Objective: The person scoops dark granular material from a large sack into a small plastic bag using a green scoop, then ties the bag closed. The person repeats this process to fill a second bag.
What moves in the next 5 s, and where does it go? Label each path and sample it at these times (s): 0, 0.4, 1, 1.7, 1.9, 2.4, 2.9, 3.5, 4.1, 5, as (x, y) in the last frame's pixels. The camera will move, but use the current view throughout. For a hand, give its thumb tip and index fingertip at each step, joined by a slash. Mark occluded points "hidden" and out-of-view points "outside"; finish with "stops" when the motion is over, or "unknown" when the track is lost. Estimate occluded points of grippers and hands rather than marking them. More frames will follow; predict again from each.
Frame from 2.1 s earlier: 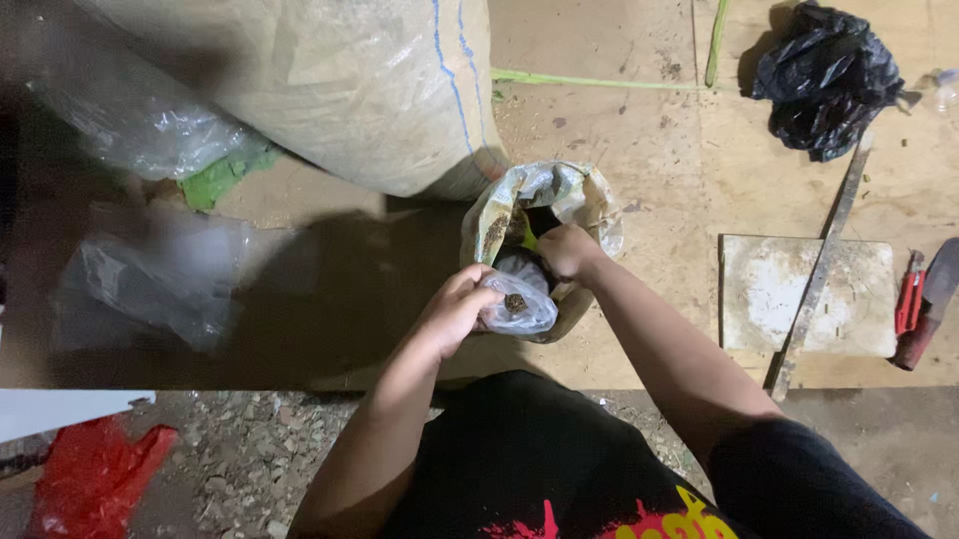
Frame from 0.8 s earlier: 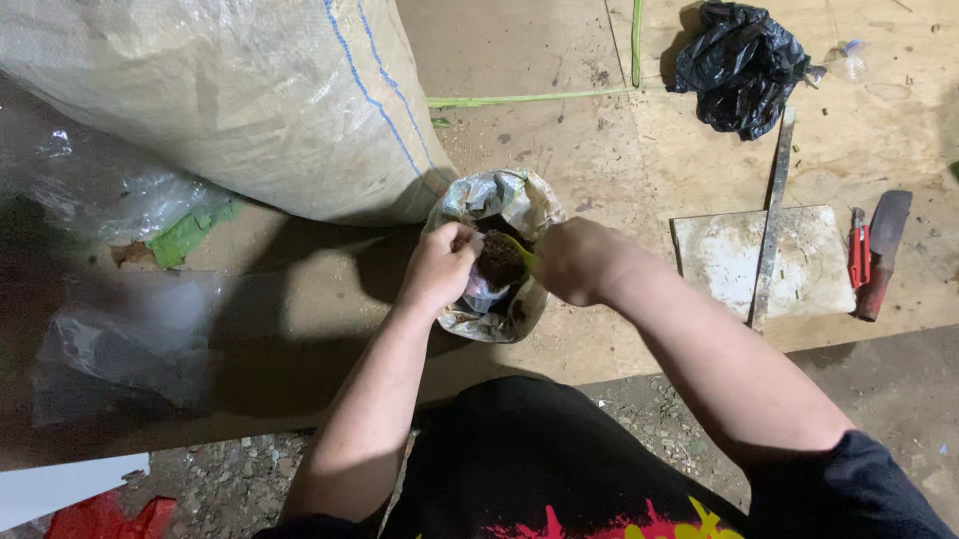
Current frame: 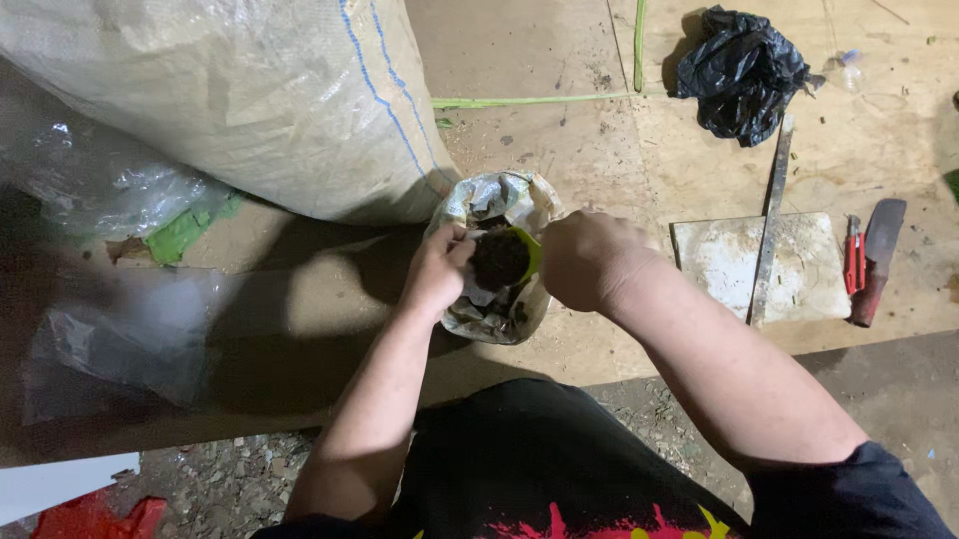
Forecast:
green plastic scoop: (523, 252) (528, 240) (522, 201) (522, 198) (534, 195) (502, 231) (484, 251) (498, 250) (534, 232) hidden
small clear plastic bag: (482, 284) (482, 269) (485, 267) (495, 274) (497, 275) (474, 299) (467, 300) (466, 301) (466, 293) (462, 284)
left hand: (469, 245)/(475, 249) (461, 237)/(468, 234) (463, 246)/(471, 239) (472, 242)/(476, 240) (464, 252)/(471, 244) (457, 279)/(461, 280) (441, 289)/(446, 289) (436, 281)/(442, 281) (443, 266)/(446, 260) (437, 257)/(445, 252)
right hand: (572, 261)/(565, 263) (545, 246)/(581, 285) (527, 252)/(549, 254) (525, 268)/(536, 245) (525, 259)/(535, 248) (517, 268)/(520, 260) (512, 265)/(518, 264) (508, 259)/(512, 261) (560, 241)/(557, 239) (518, 291)/(523, 271)

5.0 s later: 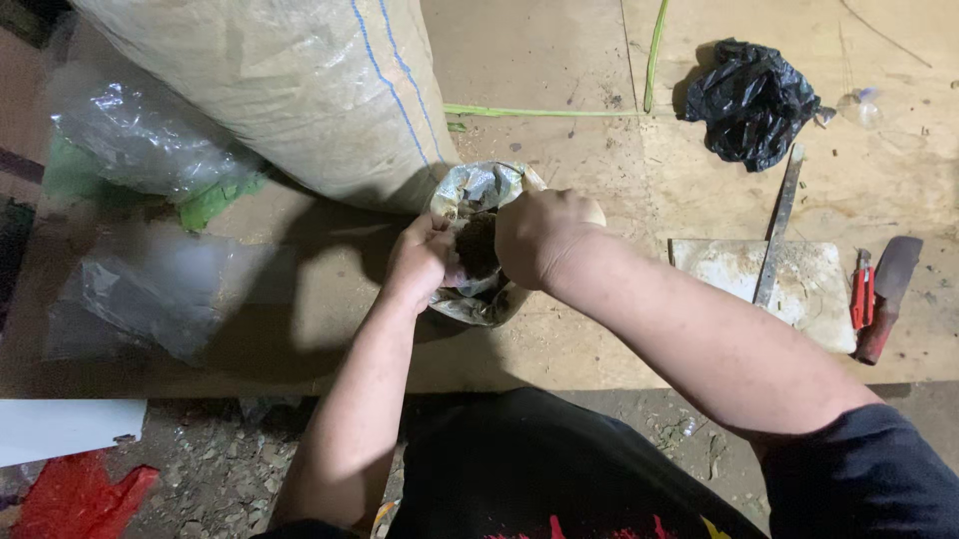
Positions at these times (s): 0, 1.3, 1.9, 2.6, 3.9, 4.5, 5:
green plastic scoop: hidden (509, 177) (530, 163) (541, 187) (506, 203) (519, 233) (503, 248)
small clear plastic bag: (472, 262) (478, 254) (494, 255) (495, 250) (498, 261) (497, 286) (493, 290)
left hand: (450, 233)/(458, 230) (452, 222)/(457, 222) (476, 240)/(478, 243) (459, 223)/(471, 224) (493, 244)/(491, 246) (483, 266)/(484, 267) (485, 283)/(482, 285)
right hand: (522, 255)/(529, 241) (511, 248)/(516, 232) (521, 236)/(528, 219) (530, 228)/(525, 232) (518, 285)/(508, 245) (532, 251)/(539, 246) (524, 264)/(530, 263)

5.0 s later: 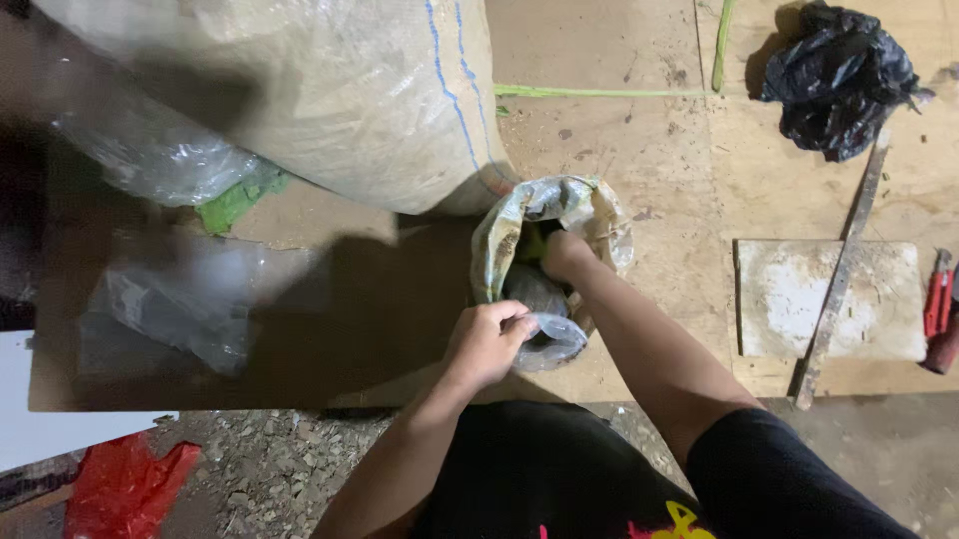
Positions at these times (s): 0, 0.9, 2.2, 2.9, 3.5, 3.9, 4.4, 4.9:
green plastic scoop: (533, 244) (571, 244) (583, 266) (596, 231) (608, 200) (608, 188) (614, 190) (626, 219)
small clear plastic bag: (542, 326) (542, 314) (534, 283) (538, 273) (552, 279) (550, 275) (553, 271) (551, 283)
left hand: (534, 320)/(528, 318) (528, 295)/(528, 303) (516, 241)/(515, 229) (516, 242)/(514, 252) (535, 250)/(535, 246) (526, 236)/(531, 237) (523, 234)/(532, 235) (529, 261)/(532, 266)
right hand: (557, 263)/(562, 261) (592, 257)/(588, 256) (607, 288)/(626, 295) (601, 290)/(611, 289) (572, 270)/(590, 252) (579, 276)/(598, 251) (578, 275)/(591, 237) (586, 262)/(606, 254)

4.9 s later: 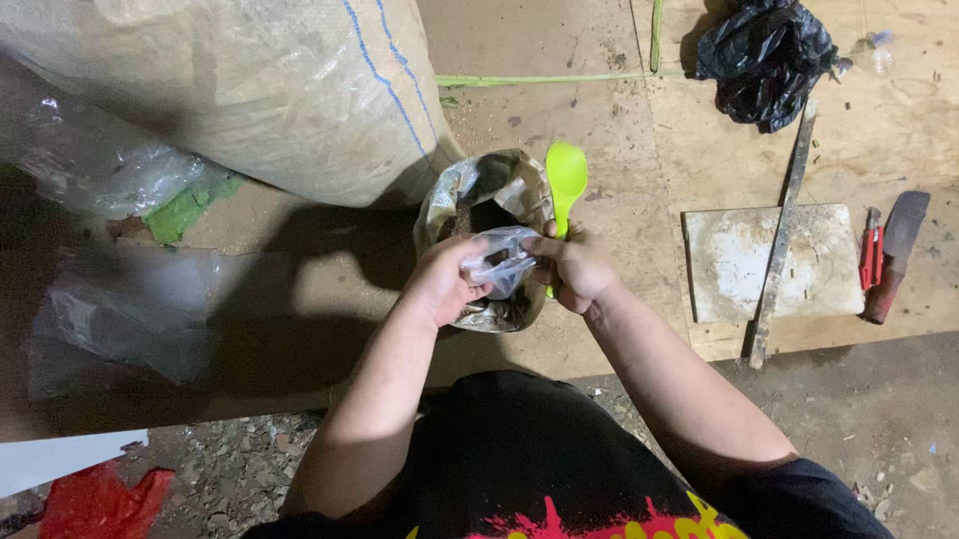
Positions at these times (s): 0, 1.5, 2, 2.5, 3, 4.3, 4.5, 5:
green plastic scoop: (563, 195) (491, 236) (510, 233) (548, 222) (521, 241) (526, 177) (517, 184) (538, 165)
small clear plastic bag: (501, 262) (489, 300) (483, 296) (489, 269) (486, 265) (487, 262) (495, 262) (499, 254)
left hand: (480, 243)/(484, 248) (468, 294)/(470, 292) (460, 270)/(460, 270) (470, 238)/(470, 238) (459, 236)/(457, 225) (462, 241)/(456, 231) (470, 237)/(457, 237) (474, 235)/(467, 236)
right hand: (530, 237)/(548, 229) (504, 242)/(504, 240) (529, 242)/(530, 236) (586, 235)/(583, 223) (539, 266)/(569, 271) (515, 248)/(524, 234) (520, 258)/(529, 237) (527, 242)/(535, 227)

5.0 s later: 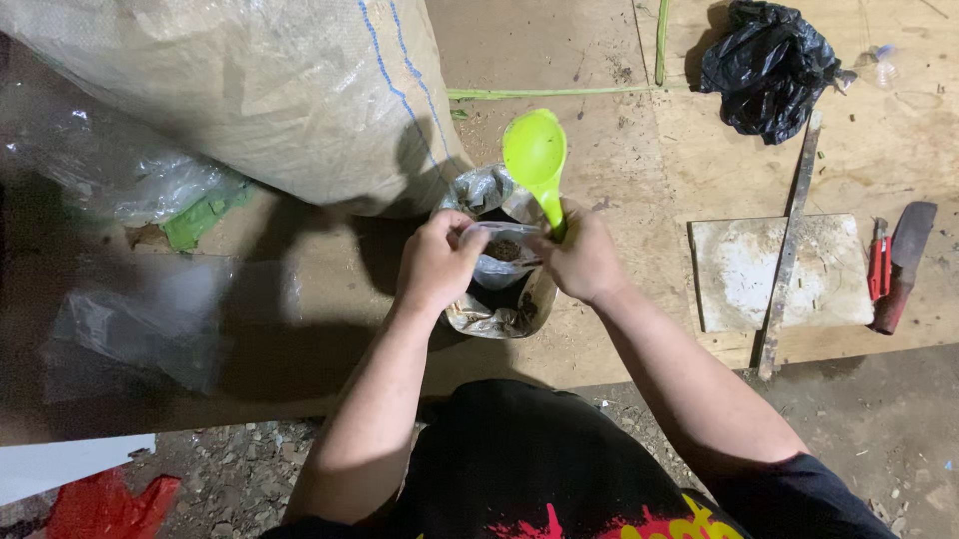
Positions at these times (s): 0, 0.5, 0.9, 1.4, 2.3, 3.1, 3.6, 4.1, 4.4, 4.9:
green plastic scoop: (541, 168) (546, 176) (545, 192) (522, 215) (497, 239) (489, 243) (553, 229) (547, 258) (518, 253) (515, 244)
small clear plastic bag: (503, 255) (502, 263) (502, 281) (478, 303) (477, 306) (469, 302) (480, 277) (493, 267) (488, 268) (484, 273)
left hand: (479, 236)/(472, 238) (470, 236)/(478, 232) (469, 254)/(475, 256) (452, 279)/(461, 276) (449, 289)/(456, 279) (438, 277)/(448, 277) (464, 240)/(475, 239) (478, 227)/(492, 227) (468, 223)/(475, 226) (469, 222)/(485, 230)
right hand: (530, 243)/(539, 228) (527, 258)/(550, 245) (527, 266)/(548, 252) (518, 247)/(520, 250) (512, 252)/(520, 249) (508, 257)/(507, 248) (578, 238)/(579, 234) (572, 265)/(576, 262) (543, 245)/(559, 262) (496, 288)/(532, 273)

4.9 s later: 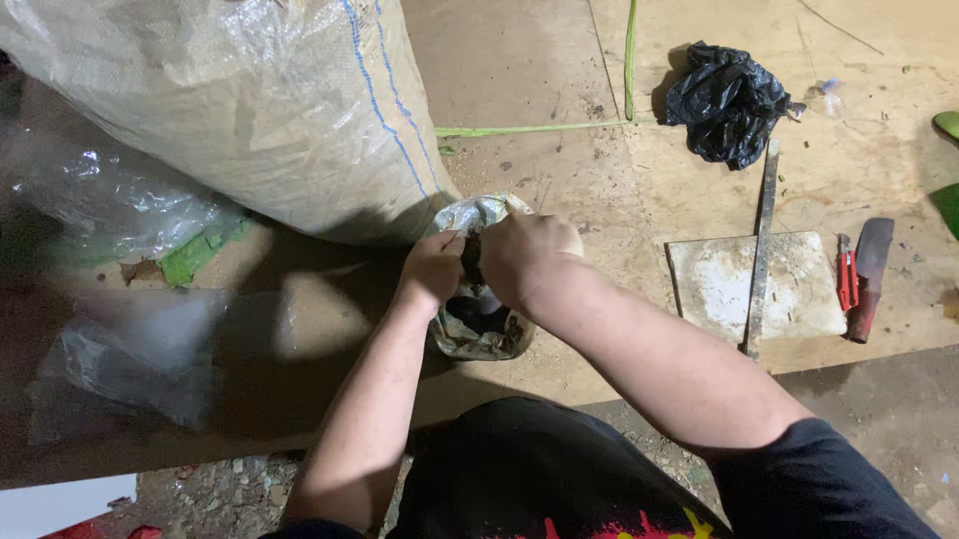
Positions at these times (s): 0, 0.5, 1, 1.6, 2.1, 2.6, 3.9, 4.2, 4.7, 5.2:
green plastic scoop: (503, 250) (500, 242) (498, 206) (494, 198) (490, 194) (499, 138) (575, 1) outside outside (585, 1)
small clear plastic bag: (475, 284) (478, 275) (478, 268) (480, 264) (476, 260) (477, 252) (478, 183) (466, 166) (490, 185) (462, 161)
left hand: (459, 237)/(475, 245) (448, 234)/(462, 230) (452, 240)/(465, 230) (457, 234)/(465, 230) (461, 246)/(456, 228) (446, 208)/(446, 210) (449, 25)/(453, 24) (436, 28)/(439, 36) (420, 111)/(434, 114) (379, 66)/(424, 68)
right hand: (487, 290)/(520, 275) (533, 253)/(556, 274) (498, 250)/(507, 249) (506, 247)/(524, 243) (500, 254)/(508, 244) (505, 217)/(515, 207) (489, 84)/(536, 38) (508, 57)/(549, 50) (527, 68)/(544, 63) (549, 53)/(552, 44)

